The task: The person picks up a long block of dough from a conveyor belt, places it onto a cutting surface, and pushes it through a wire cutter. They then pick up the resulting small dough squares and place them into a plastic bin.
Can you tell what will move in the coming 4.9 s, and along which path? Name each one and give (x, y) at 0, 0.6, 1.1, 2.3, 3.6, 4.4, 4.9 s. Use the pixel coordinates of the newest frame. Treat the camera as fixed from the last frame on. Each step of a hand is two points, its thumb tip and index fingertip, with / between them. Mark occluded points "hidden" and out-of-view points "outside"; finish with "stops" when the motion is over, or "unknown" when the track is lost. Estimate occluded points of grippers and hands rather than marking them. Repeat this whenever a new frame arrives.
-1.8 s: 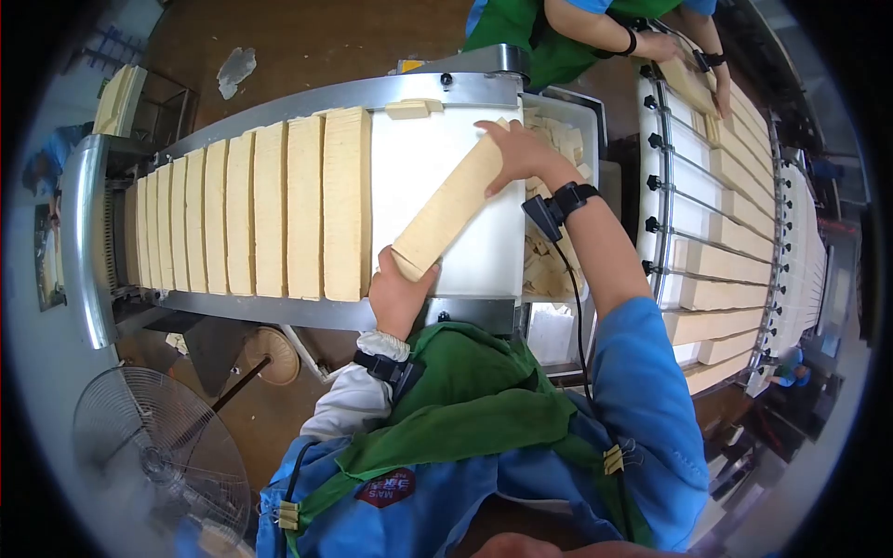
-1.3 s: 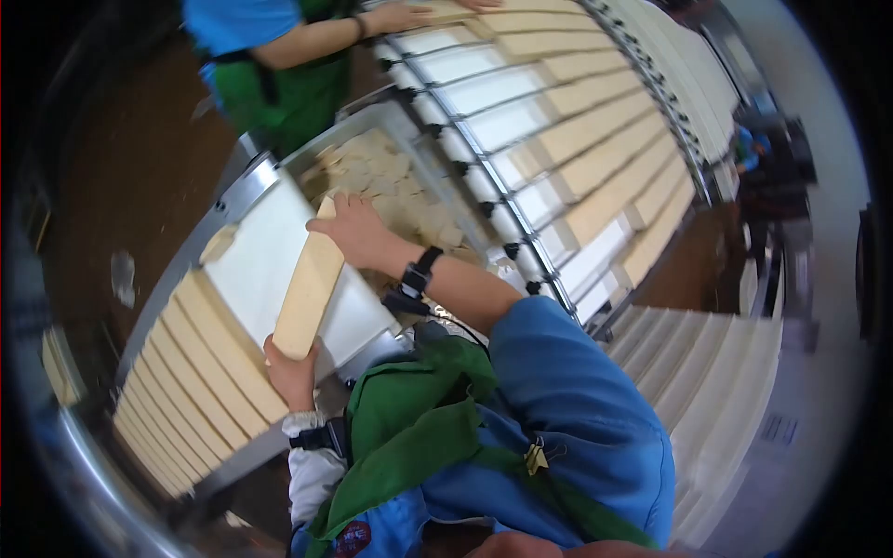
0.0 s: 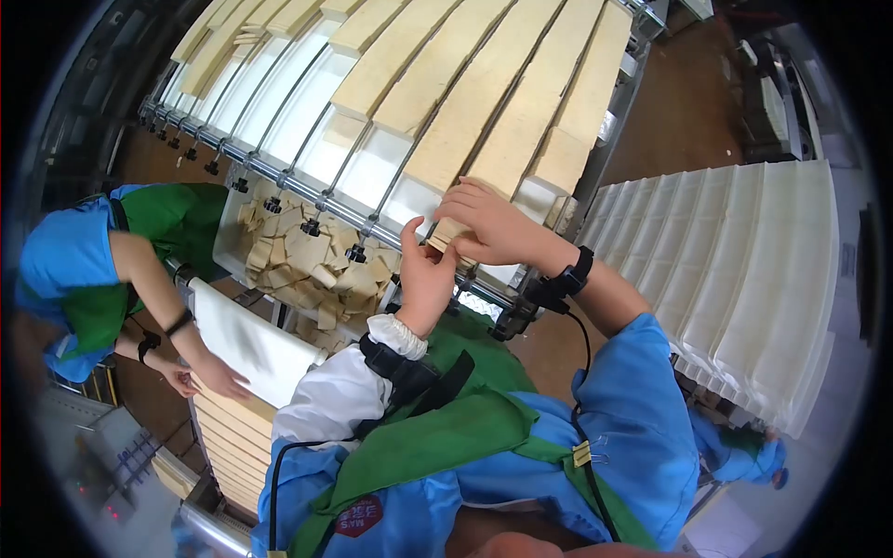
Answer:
long dough block: (500, 160) (516, 147) stops
long dough block: (234, 425) (234, 425) (234, 425) (249, 387) (290, 108) (308, 78) (308, 78)
small stack of dough squares: (444, 240) (351, 277) hidden hidden hidden hidden hidden
left hand: (455, 245)/(424, 218) (341, 285)/(313, 258) (293, 426)/(278, 428) (279, 430)/(256, 422) (256, 164)/(221, 160) (227, 237)/(195, 240) (251, 313)/(222, 308)
right hand: (461, 242)/(438, 218) (459, 246)/(432, 227) (278, 421)/(258, 420) (220, 361)/(212, 322) (272, 124)/(282, 110) (281, 178)/(276, 123) (379, 150)/(394, 94)

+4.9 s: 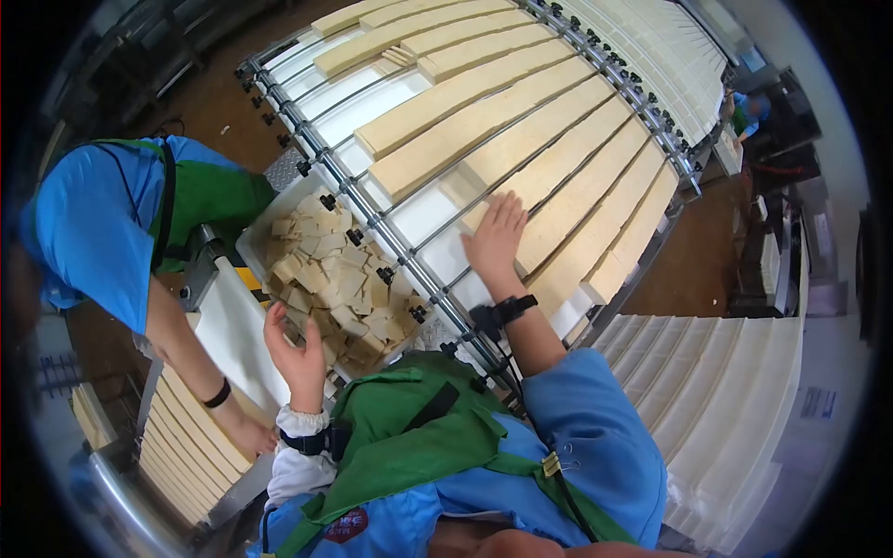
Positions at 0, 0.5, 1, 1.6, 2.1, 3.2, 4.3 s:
long dough block: (202, 425) (202, 425) (219, 409) (220, 404) (249, 391) (384, 230) (408, 225)
left hand: (307, 324)/(278, 305) (267, 428)/(244, 427) (255, 453)/(234, 449) (260, 448)/(236, 437) (256, 436)/(229, 421) (345, 285)/(307, 242) (342, 272)/(336, 256)
right hand: (468, 232)/(503, 195) (354, 279)/(347, 248) (181, 398)/(165, 375) (180, 384)/(170, 358) (262, 377)/(232, 342) (424, 172)/(461, 177) (397, 249)/(416, 212)

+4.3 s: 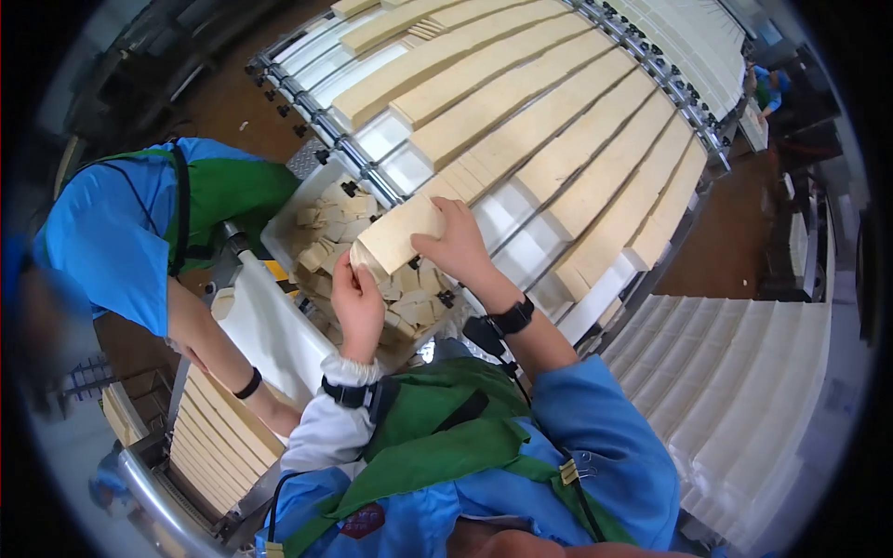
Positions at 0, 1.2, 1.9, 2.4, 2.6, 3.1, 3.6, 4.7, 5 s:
long dough block: (430, 212) (465, 149) (465, 149) (465, 149) (465, 149) hidden hidden hidden hidden
long dough block: (234, 418) (234, 418) (255, 393) (252, 394) (262, 385) (291, 386) (558, 367) (627, 300) (629, 290)
small stack of dough squares: (366, 259) (297, 283) hidden hidden hidden hidden hidden hidden hidden
small stack of dough squares: hidden hidden hidden hidden hidden hidden hidden (562, 354) (546, 373)
left hand: (364, 263)/(357, 248) (308, 301)/(285, 283) (286, 447)/(267, 442) (280, 446)/(269, 432) (285, 435)/(261, 422) (286, 428)/(263, 413) (507, 438)/(506, 392) (555, 361)/(546, 330) (536, 373)/(535, 341)
right hand: (419, 237)/(437, 198) (415, 296)/(412, 274) (204, 391)/(190, 369) (207, 382)/(195, 360) (217, 362)/(214, 335) (307, 364)/(284, 342) (613, 336)/(609, 298) (570, 366)/(568, 345) (568, 361)/(562, 340)

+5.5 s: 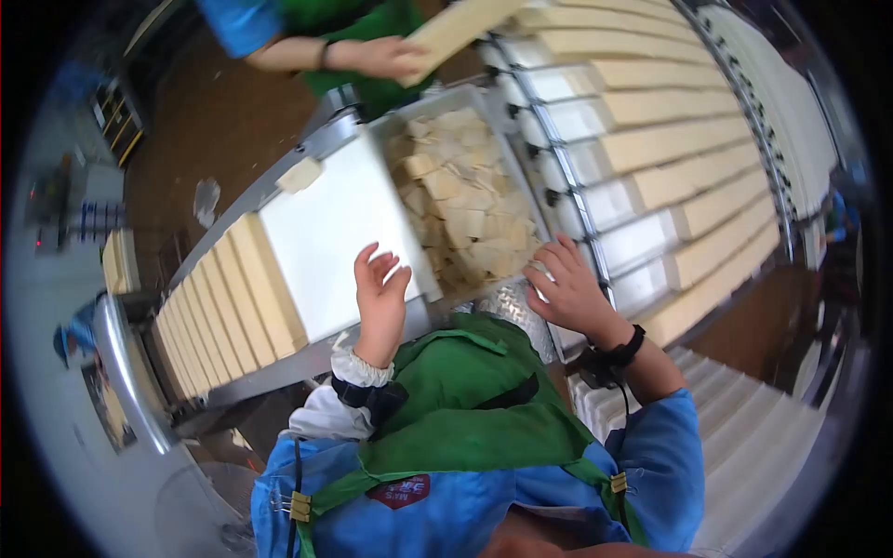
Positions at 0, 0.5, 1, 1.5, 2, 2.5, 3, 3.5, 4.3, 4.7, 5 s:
long dough block: (268, 283) (295, 280) (305, 279) (352, 262) (374, 271) (594, 261) (642, 246) (643, 245) (668, 224) stops
small stack of dough squares: hidden hidden hidden hidden hidden hidden hidden (591, 263) (544, 280) (521, 278) hidden
left hand: (406, 271)/(378, 243) (312, 348)/(282, 342) (308, 343)/(283, 334) (316, 327)/(289, 305) (340, 315)/(314, 283) (564, 331)/(561, 269) (612, 280)/(597, 233) (589, 271)/(579, 235) (538, 283)/(532, 251) (517, 279)/(507, 248) (458, 257)/(429, 222)
right hand: (534, 292)/(529, 271) (247, 258)/(237, 235) (242, 253)/(238, 226) (324, 223)/(352, 187) (414, 252)/(407, 222) (655, 268)/(654, 218) (647, 273)/(658, 264) (611, 277)/(648, 248) (653, 278)/(696, 261) (674, 272)/(674, 263) (678, 273)/(679, 259)

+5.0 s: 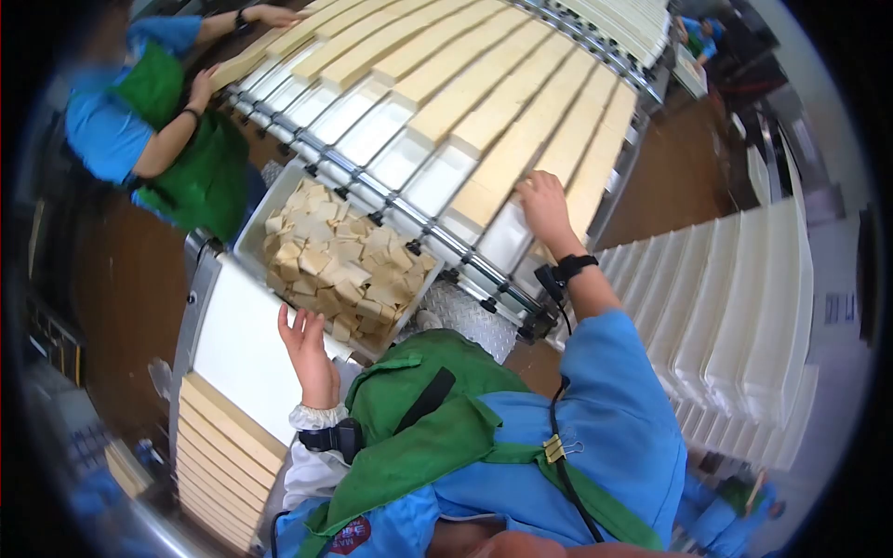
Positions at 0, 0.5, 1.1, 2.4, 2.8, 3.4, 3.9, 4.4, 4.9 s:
long dough block: (234, 418) (234, 418) (257, 397) (318, 198) (346, 151) (361, 136) (398, 96) stops
short chunk of dough: hidden hidden hidden hidden hidden (312, 171) (389, 149) hidden hidden
left hand: (315, 317)/(286, 303) (286, 441)/(268, 447) (277, 446)/(265, 446) (293, 255)/(254, 233) (317, 167)/(278, 156) (297, 196)/(279, 184) (372, 172)/(353, 152) (336, 195)/(300, 187) (310, 304)/(280, 300)
right hand: (528, 197)/(521, 185) (252, 361)/(233, 347) (202, 405)/(186, 387) (355, 162)/(339, 123) (363, 114)/(390, 101) (321, 163)/(336, 132) (387, 167)/(407, 113) (408, 148)/(429, 107) (417, 144)/(439, 107)

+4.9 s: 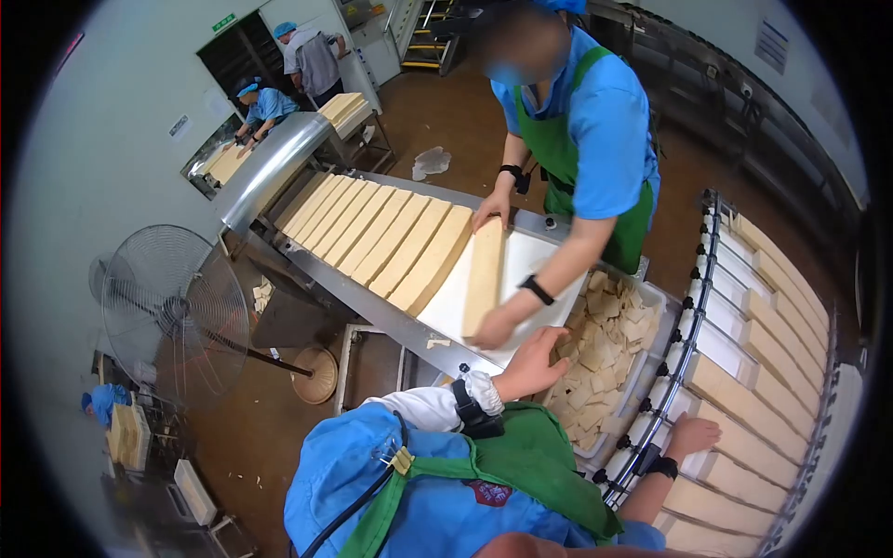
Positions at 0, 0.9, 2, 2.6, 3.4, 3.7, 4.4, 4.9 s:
long dough block: (433, 259) (433, 259) (433, 259) (435, 261) (483, 279) (484, 281) (645, 427) (684, 454)
left hand: (565, 361)/(564, 331) (557, 365)/(560, 344) (416, 322)/(399, 297) (412, 313)/(412, 294) (431, 320)/(431, 285) (445, 321)/(439, 290) (592, 423)/(618, 383) (652, 442)/(661, 401)
right hand: (687, 417)/(719, 426) (695, 418)/(720, 432) (472, 267)/(478, 248) (446, 225)/(463, 208) (547, 250)/(551, 244) (516, 274)/(511, 254) (662, 464)/(694, 431) (668, 456)/(676, 461)

